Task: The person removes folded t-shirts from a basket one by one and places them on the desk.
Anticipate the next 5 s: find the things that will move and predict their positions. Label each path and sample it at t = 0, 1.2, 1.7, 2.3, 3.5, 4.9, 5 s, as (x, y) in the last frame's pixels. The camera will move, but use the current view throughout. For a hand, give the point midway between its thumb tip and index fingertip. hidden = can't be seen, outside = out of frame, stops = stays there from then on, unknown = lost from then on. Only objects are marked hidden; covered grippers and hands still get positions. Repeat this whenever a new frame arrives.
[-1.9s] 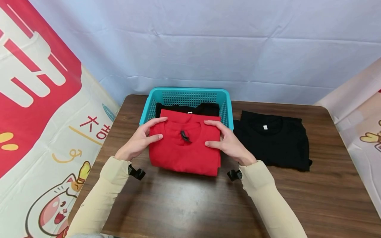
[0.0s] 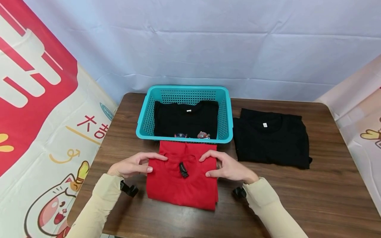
left hand: (165, 165) (166, 163) (167, 163) (169, 162) (170, 163) (164, 119) (166, 118)
right hand: (208, 168) (203, 168) (204, 167) (206, 166) (207, 166) (211, 126) (211, 124)

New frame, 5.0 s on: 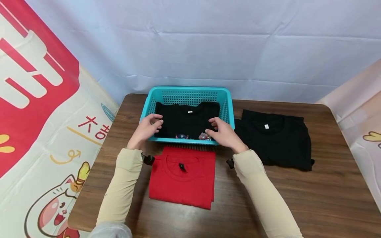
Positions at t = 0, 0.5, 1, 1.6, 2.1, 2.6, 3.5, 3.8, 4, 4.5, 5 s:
left hand: (167, 119) (169, 118) (170, 120) (171, 121) (173, 122) (174, 122) (173, 122) (172, 122) (173, 121) (172, 121) (175, 123)

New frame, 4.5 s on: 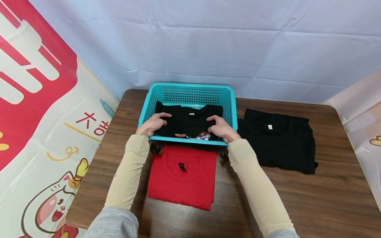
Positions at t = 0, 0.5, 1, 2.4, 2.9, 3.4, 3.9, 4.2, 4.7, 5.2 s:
folded black t-shirt with cartoon dog print: (189, 124) (189, 124) (189, 124) (189, 125) (189, 125) (188, 121) (193, 123) (195, 122) (202, 123) (212, 125)
left hand: (173, 120) (176, 122) (172, 122) (172, 118) (171, 114) (172, 111) (172, 113) (172, 113) (175, 113) (184, 116)
right hand: (212, 124) (211, 124) (213, 125) (214, 121) (214, 120) (215, 114) (223, 114) (228, 114) (237, 117) (249, 119)

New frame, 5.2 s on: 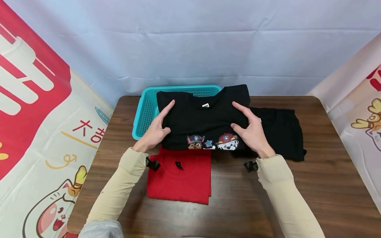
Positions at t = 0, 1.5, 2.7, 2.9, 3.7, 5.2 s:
folded black t-shirt with cartoon dog print: (203, 122) (234, 137) (259, 168) (261, 172) (262, 185) (265, 192)
left hand: (176, 115) (200, 128) (223, 154) (227, 159) (232, 172) (234, 181)
right hand: (236, 113) (268, 128) (297, 162) (299, 166) (295, 178) (298, 189)

